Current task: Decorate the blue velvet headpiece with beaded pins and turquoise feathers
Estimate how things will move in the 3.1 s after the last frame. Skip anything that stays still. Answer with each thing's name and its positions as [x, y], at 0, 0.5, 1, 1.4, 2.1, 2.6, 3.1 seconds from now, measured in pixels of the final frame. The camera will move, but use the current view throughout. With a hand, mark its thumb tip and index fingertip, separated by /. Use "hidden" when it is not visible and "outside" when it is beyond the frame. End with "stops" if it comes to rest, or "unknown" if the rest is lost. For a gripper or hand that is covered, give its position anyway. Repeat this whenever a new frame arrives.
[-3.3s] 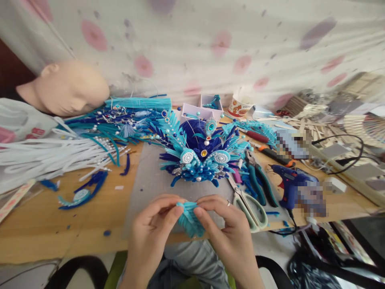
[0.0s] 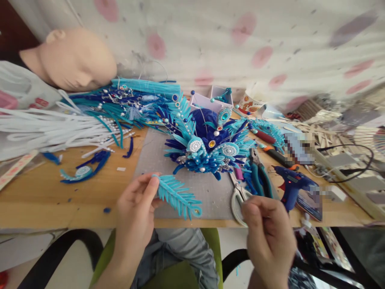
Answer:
turquoise beaded feather: [177, 196] [166, 190] [168, 199] [173, 203] [181, 206] stops
left hand: [160, 176]/[155, 176] [148, 171]/[143, 171] [156, 176]/[148, 175] [161, 187]/[150, 181] [170, 186]/[159, 180] [169, 185]/[160, 180] [168, 184]/[162, 181]

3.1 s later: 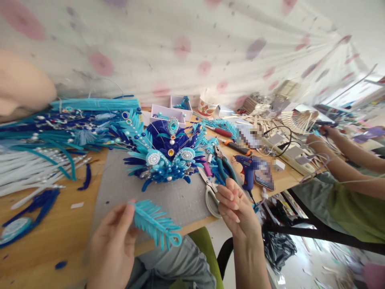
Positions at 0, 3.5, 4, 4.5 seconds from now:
turquoise beaded feather: [156, 224] hidden hidden [204, 179]
right hand: [235, 194]/[235, 195] [278, 171]/[284, 168] unknown

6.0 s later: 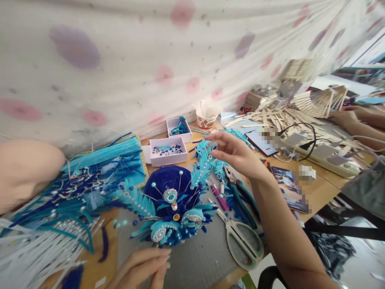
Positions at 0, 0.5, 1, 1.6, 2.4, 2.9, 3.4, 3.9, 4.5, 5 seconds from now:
turquoise beaded feather: [203, 165] [196, 180] [194, 184] [195, 188] [204, 191] [201, 193] [202, 194] [206, 184] outside outside
right hand: [210, 152]/[207, 141] [198, 164]/[192, 153] [197, 169]/[191, 163] [204, 175]/[201, 170] [208, 175]/[206, 169] [203, 180]/[203, 174] [210, 179]/[202, 169] [216, 172]/[213, 159] outside/[205, 249] outside

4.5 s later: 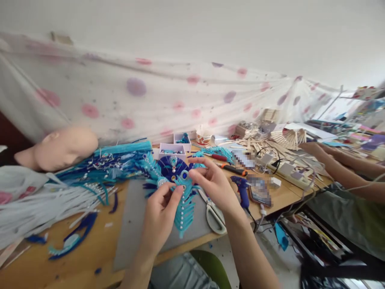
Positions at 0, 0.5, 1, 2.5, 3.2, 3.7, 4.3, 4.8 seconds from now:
turquoise beaded feather: [183, 205] [176, 233] [175, 234] [171, 221] [163, 221] [159, 218] [162, 222] [164, 221]
left hand: [183, 184]/[182, 194] [174, 219]/[175, 229] [173, 219]/[175, 229] [169, 212]/[171, 214] [161, 208]/[162, 212] [156, 209]/[157, 214] [160, 211]/[161, 218] [163, 213]/[163, 218]
right hand: [189, 172]/[189, 164] [183, 216]/[182, 226] [196, 196]/[196, 209] [175, 208]/[172, 208] [229, 189]/[224, 206] [178, 216]/[179, 211] [183, 210]/[181, 221] [168, 225]/[168, 227]

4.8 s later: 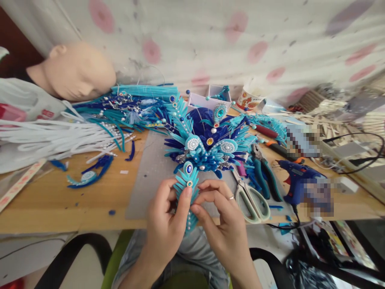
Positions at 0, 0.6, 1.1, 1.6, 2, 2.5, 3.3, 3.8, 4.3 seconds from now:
turquoise beaded feather: [188, 197] [191, 200] [189, 197] [186, 193] [190, 195] [183, 193] [182, 189] [159, 187] [142, 205]
left hand: [188, 188]/[187, 193] [191, 186]/[189, 193] [189, 182]/[186, 186] [185, 183]/[183, 188] [188, 184]/[186, 188] [181, 181]/[180, 185] [190, 186]/[183, 185] [164, 175]/[161, 170] [169, 201]/[165, 197]
right hand: [193, 204]/[192, 207] [228, 189]/[228, 198] [308, 193]/[298, 195] [189, 211]/[201, 224] [206, 202]/[212, 224] [313, 196]/[291, 223] [255, 181]/[252, 182] [301, 190]/[299, 188] [285, 184]/[252, 185]

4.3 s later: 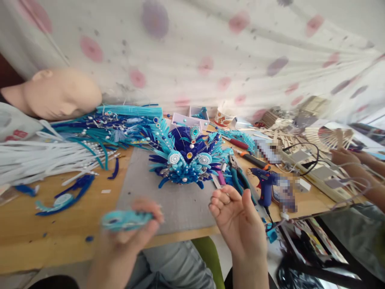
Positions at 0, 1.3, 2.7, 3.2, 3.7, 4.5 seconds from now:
turquoise beaded feather: [126, 220] [137, 233] [165, 220] [158, 200] [166, 201] [178, 206]
left hand: [154, 212]/[149, 209] [163, 209]/[165, 216] [177, 204]/[183, 211] [157, 197]/[160, 191] [163, 196]/[164, 184] [185, 204]/[182, 190]
right hand: [245, 185]/[224, 189] [231, 187]/[191, 181] [193, 201]/[186, 208] unknown

